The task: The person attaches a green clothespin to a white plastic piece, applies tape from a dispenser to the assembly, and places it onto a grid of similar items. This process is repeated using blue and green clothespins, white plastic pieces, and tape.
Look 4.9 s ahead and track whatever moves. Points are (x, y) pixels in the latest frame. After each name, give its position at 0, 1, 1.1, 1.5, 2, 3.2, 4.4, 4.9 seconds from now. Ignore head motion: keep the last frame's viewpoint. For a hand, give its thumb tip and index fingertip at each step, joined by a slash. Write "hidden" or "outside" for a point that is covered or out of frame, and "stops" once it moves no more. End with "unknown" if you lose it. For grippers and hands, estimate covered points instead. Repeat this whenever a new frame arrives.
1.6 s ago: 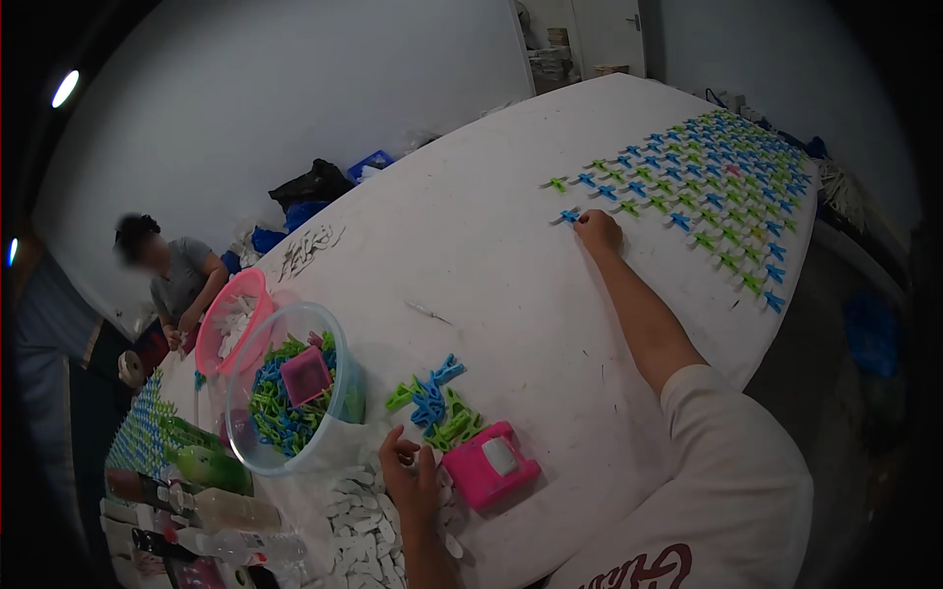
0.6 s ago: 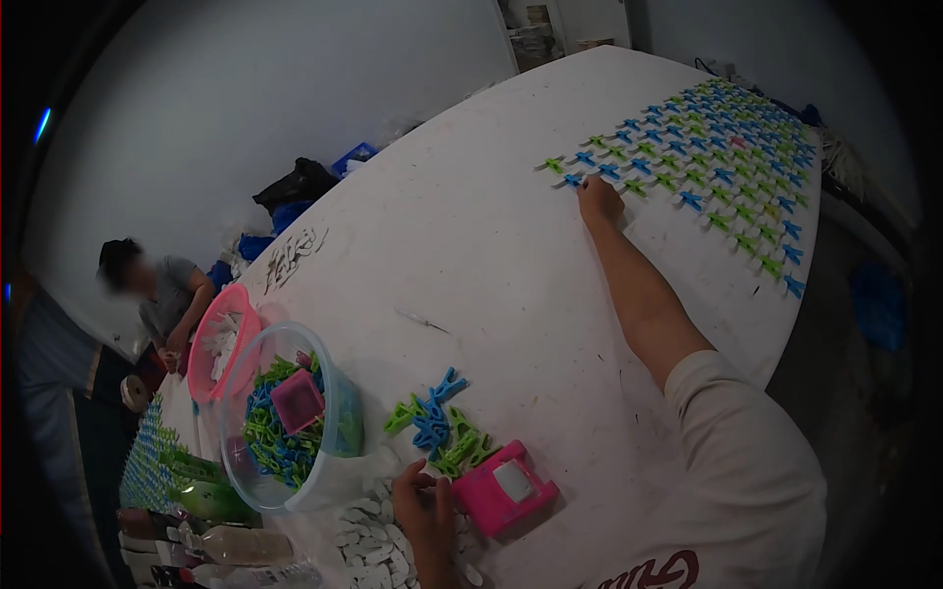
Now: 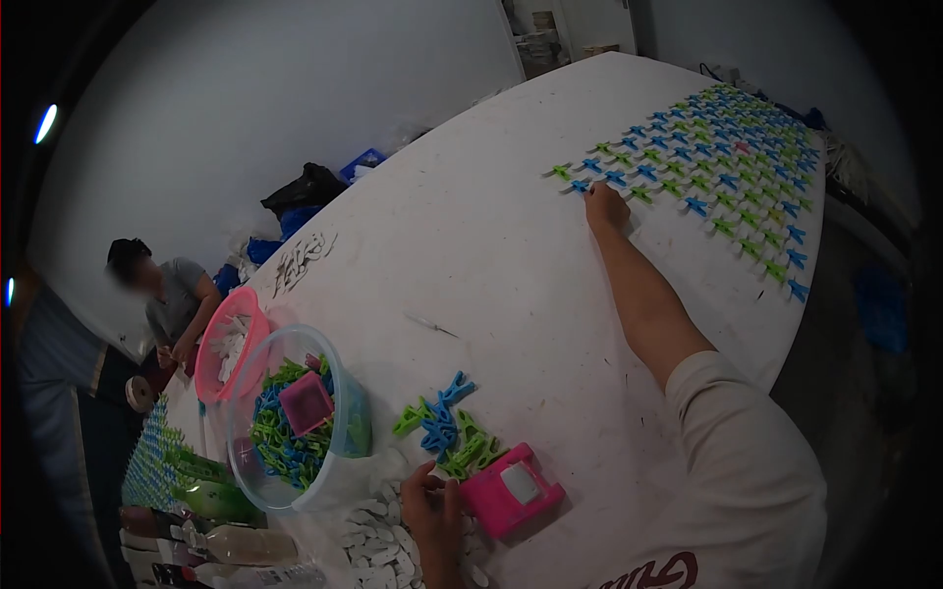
left hand: (447, 485)/(429, 465) (453, 485)/(434, 466) (456, 486)/(436, 465) (457, 486)/(436, 466) (455, 485)/(434, 466) (455, 487)/(436, 466) (424, 489)/(420, 480) (421, 493)/(411, 488)
right hand: (589, 193)/(596, 197) (585, 193)/(596, 195) (585, 194)/(596, 194) (586, 193)/(594, 195) (586, 193)/(594, 194) (589, 192)/(595, 194) (573, 230)/(591, 216) (530, 344)/(520, 325)

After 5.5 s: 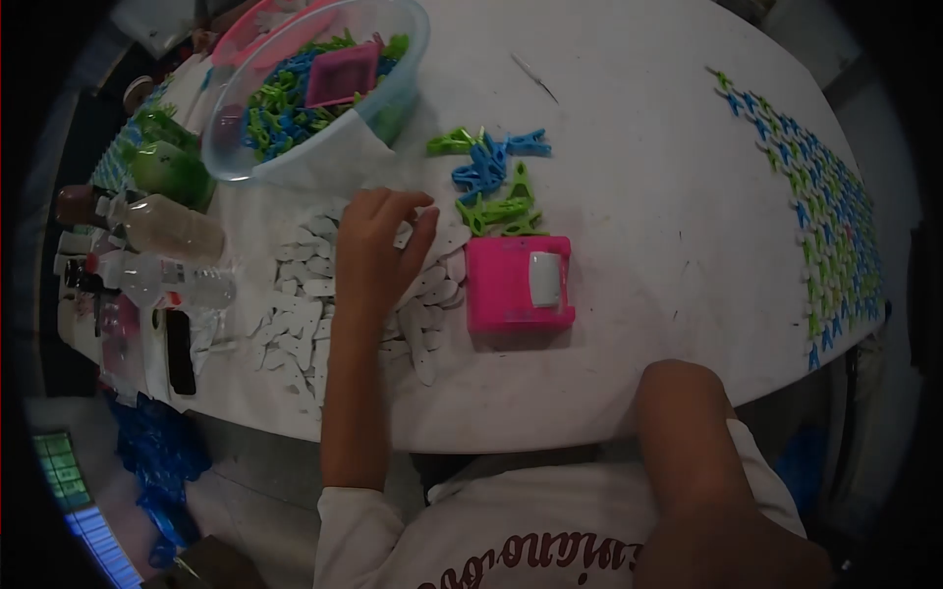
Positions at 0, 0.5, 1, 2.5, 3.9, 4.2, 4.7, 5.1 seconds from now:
clear plastic water bottle: (169, 280) (169, 280) (169, 280) (426, 486) (506, 545) outside hidden hidden
white bottle cap: (109, 269) (109, 269) (109, 269) hidden (711, 339) (726, 160) (675, 133) (645, 125)
left hand: (429, 213)/(423, 207) (440, 218)/(436, 210) (444, 223)/(437, 212) (432, 561)/(364, 422) outside/(546, 543) unknown
right hand: outside/(729, 569) outside/(692, 565) (760, 556)/(732, 419) outside unknown

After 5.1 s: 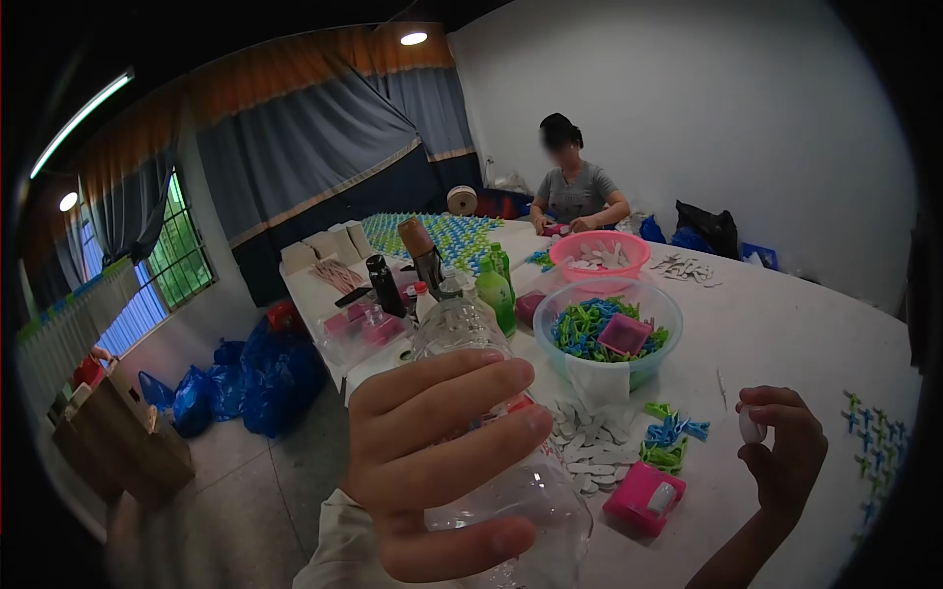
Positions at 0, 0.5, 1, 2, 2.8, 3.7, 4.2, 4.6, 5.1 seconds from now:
clear plastic water bottle: (489, 449) (520, 508) (526, 511) (532, 504) (548, 494) (541, 444) (495, 374) (477, 343) (530, 442)
white bottle cap: (751, 424) (760, 410) (787, 400) (772, 394) (740, 390) (748, 392) (746, 394) (736, 396) (712, 412)
left hand: (596, 482)/(571, 483) (554, 519)/(518, 453) (553, 537)/(526, 481) (554, 529)/(526, 473) (558, 524)/(553, 467) (570, 455)/(560, 415) (557, 449)/(511, 420) (551, 430)/(492, 394) (574, 467)/(547, 402)
right hand: (728, 457)/(754, 413) (734, 441)/(760, 402) (772, 424)/(792, 392) (756, 417)/(774, 383) (720, 410)/(737, 377) (729, 410)/(746, 380) (728, 411)/(744, 376) (717, 420)/(732, 375) (683, 439)/(714, 397)

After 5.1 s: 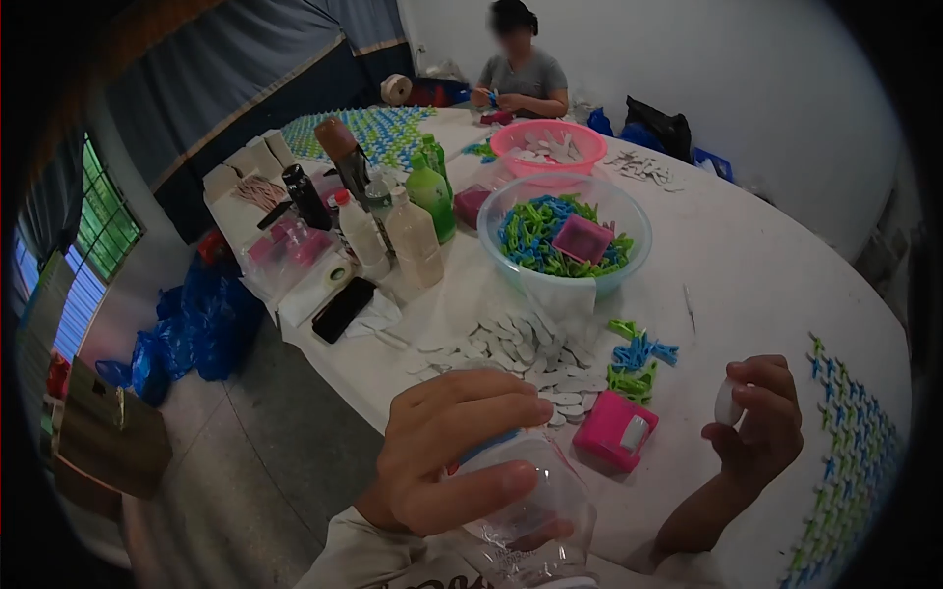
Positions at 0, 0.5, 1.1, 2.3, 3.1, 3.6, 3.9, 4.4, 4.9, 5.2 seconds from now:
clear plastic water bottle: (516, 493) (566, 489) (561, 512) hidden (439, 322) (417, 278) (412, 278) (413, 278) stops
white bottle cap: (728, 403) (631, 461) hidden hidden (417, 282) (405, 247) (395, 247) (397, 244) (402, 237) (402, 237)
left hand: (572, 502)/(543, 457) (565, 530)/(596, 448) (551, 553)/(602, 483) (563, 549)/(612, 493) (469, 328)/(421, 284) (441, 275)/(397, 257) (431, 278)/(392, 261) (433, 283)/(395, 261) (470, 304)/(459, 288) (575, 389)/(577, 376)
right hand: (691, 430)/(732, 387) (612, 512)/(644, 461) (634, 540)/(632, 520) (583, 517)/(552, 505) (630, 441)/(647, 384) (677, 413)/(688, 361) (679, 401)/(691, 348) (712, 401)/(723, 355) (674, 381)/(674, 371) (682, 383)/(682, 373)

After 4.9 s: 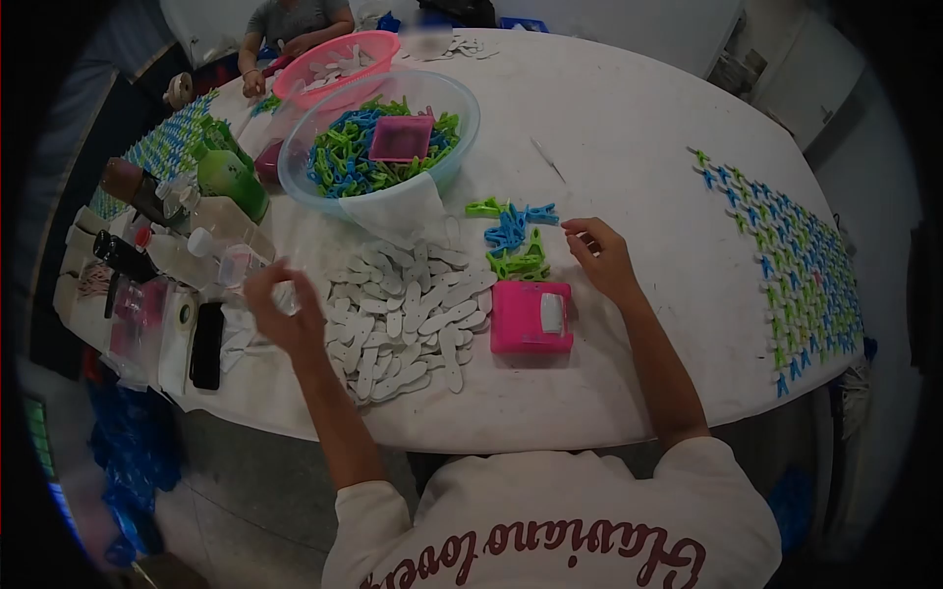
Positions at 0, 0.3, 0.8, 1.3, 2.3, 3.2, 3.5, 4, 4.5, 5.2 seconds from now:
flat white plastic piece: hidden hidden (510, 300) (528, 301) (561, 304) (540, 293) (539, 296) (550, 305) (555, 308) (583, 300)
left hand: (301, 273)/(280, 262) (465, 298)/(459, 283) (504, 307)/(509, 294) (551, 301)/(562, 279) (536, 312)/(533, 302) (529, 314)/(528, 283) (526, 305)/(521, 264) (530, 314)/(538, 270) (533, 314)/(549, 273) (559, 318)/(579, 256)
right hand: (568, 242)/(562, 231) (577, 240)/(572, 229) (537, 306)/(524, 293) (560, 313)/(562, 298) (589, 300)/(582, 290) (557, 309)/(543, 270) (561, 310)/(548, 272) (564, 318)/(550, 282) (569, 317)/(553, 282) (598, 302)/(588, 257)

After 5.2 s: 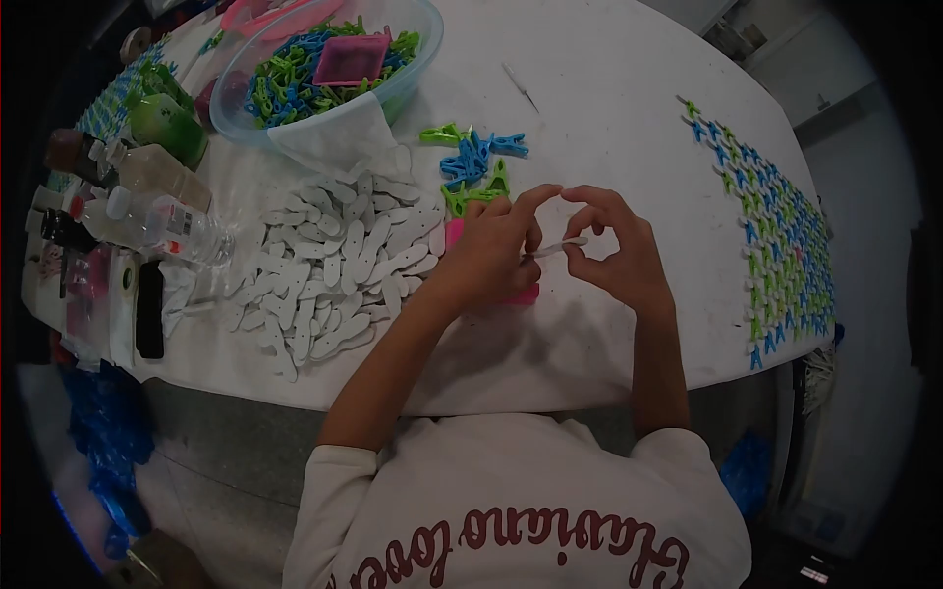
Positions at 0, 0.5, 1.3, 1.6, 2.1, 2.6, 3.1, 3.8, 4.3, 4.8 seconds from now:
flat white plastic piece: (556, 247) (448, 195) (494, 227) (496, 228) (505, 222) (504, 233) (505, 228) (501, 227) (498, 213) (657, 199)
blue clothespin: (508, 146) (508, 144) (527, 241) (523, 241) (528, 235) (521, 240) (520, 240) (521, 239) (519, 239) (664, 212)
left hand: (525, 266)/(552, 195) (457, 233)/(465, 161) (484, 263)/(501, 219) (484, 258)/(497, 222) (482, 268)/(493, 194) (475, 232)/(472, 153) (489, 258)/(487, 165) (483, 248)/(484, 173) (489, 248)/(487, 176) (429, 192)/(404, 125)
right hand: (573, 251)/(565, 197) (521, 153)/(530, 120) (536, 261)/(536, 232) (535, 260)/(531, 231) (535, 255)/(536, 221) (539, 256)/(539, 245) (536, 260)/(533, 249) (536, 260)/(528, 234) (538, 253)/(548, 219) (658, 216)/(666, 215)

